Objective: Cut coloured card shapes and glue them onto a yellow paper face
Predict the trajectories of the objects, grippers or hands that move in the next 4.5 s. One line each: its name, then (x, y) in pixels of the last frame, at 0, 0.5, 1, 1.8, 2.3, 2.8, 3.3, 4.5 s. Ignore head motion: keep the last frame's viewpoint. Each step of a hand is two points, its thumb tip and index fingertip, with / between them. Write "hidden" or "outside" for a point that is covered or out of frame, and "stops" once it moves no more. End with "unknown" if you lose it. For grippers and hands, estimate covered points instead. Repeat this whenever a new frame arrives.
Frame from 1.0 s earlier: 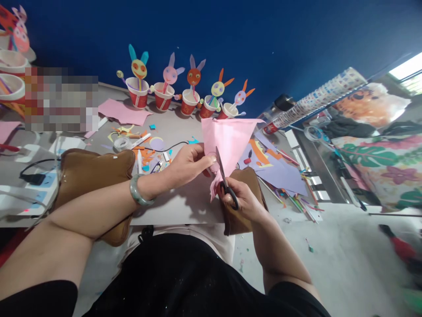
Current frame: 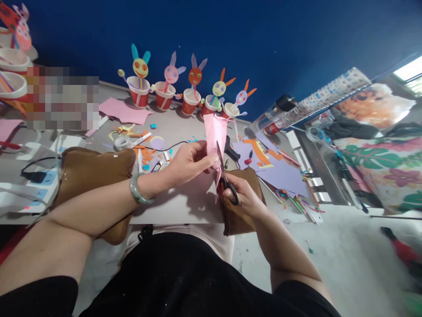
black-handled scissors: (223, 175) (211, 175) (220, 178) (218, 174) (219, 177) (224, 177) (229, 178) (237, 181)
large pink card sheet: (216, 141) (225, 140) (227, 147) (225, 149) (225, 150) (228, 152) (230, 154) (233, 161)
left hand: (221, 158)/(218, 158) (214, 145)/(203, 150) (219, 145)/(205, 153) (221, 150)/(207, 155) (222, 151)/(209, 156) (221, 156)/(207, 159) (221, 158)/(207, 161) (217, 168)/(210, 170)
right hand: (223, 191)/(222, 192) (210, 190)/(208, 193) (222, 195)/(219, 194) (216, 190)/(216, 191) (218, 192)/(217, 194) (224, 196)/(222, 194) (229, 197)/(230, 194) (239, 199)/(244, 196)

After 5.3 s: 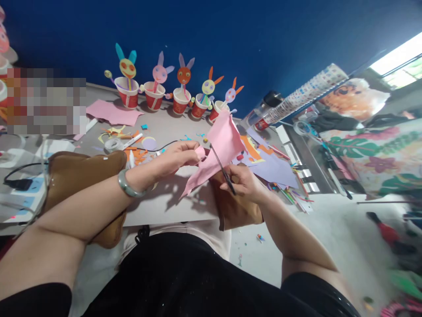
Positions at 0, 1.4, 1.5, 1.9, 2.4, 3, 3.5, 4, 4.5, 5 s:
black-handled scissors: (224, 172) hidden hidden (219, 130) (215, 138) (216, 141) (200, 155) (200, 153) stops
large pink card sheet: (221, 150) (265, 159) stops
small pink card piece: (200, 152) (189, 136) (189, 137) (192, 141) (197, 155) (196, 151) (191, 138) stops
left hand: (202, 159)/(196, 160) (194, 143)/(190, 143) (195, 142)/(190, 144) (196, 142)/(193, 147) (205, 159)/(196, 162) (202, 152)/(195, 155) (198, 139)/(189, 146) stops

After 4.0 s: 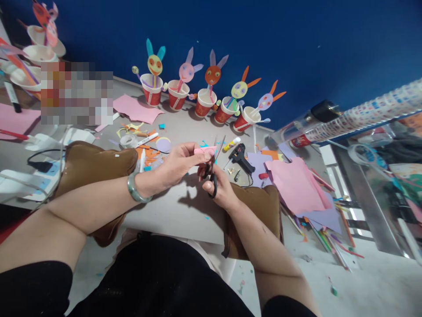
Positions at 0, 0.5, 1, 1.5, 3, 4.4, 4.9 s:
right hand: (204, 185)/(202, 176) (203, 184)/(203, 178) (203, 183)/(204, 178) (205, 184)/(207, 180) stops

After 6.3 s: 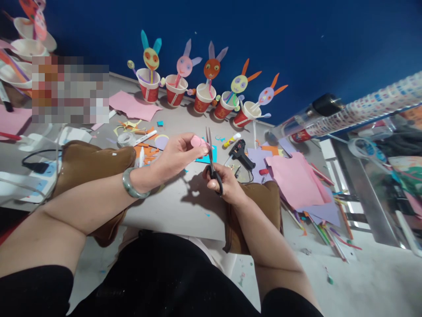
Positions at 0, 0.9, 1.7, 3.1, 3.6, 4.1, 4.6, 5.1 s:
small pink card piece: (198, 143) (197, 143) (200, 138) (203, 139) (205, 138) stops

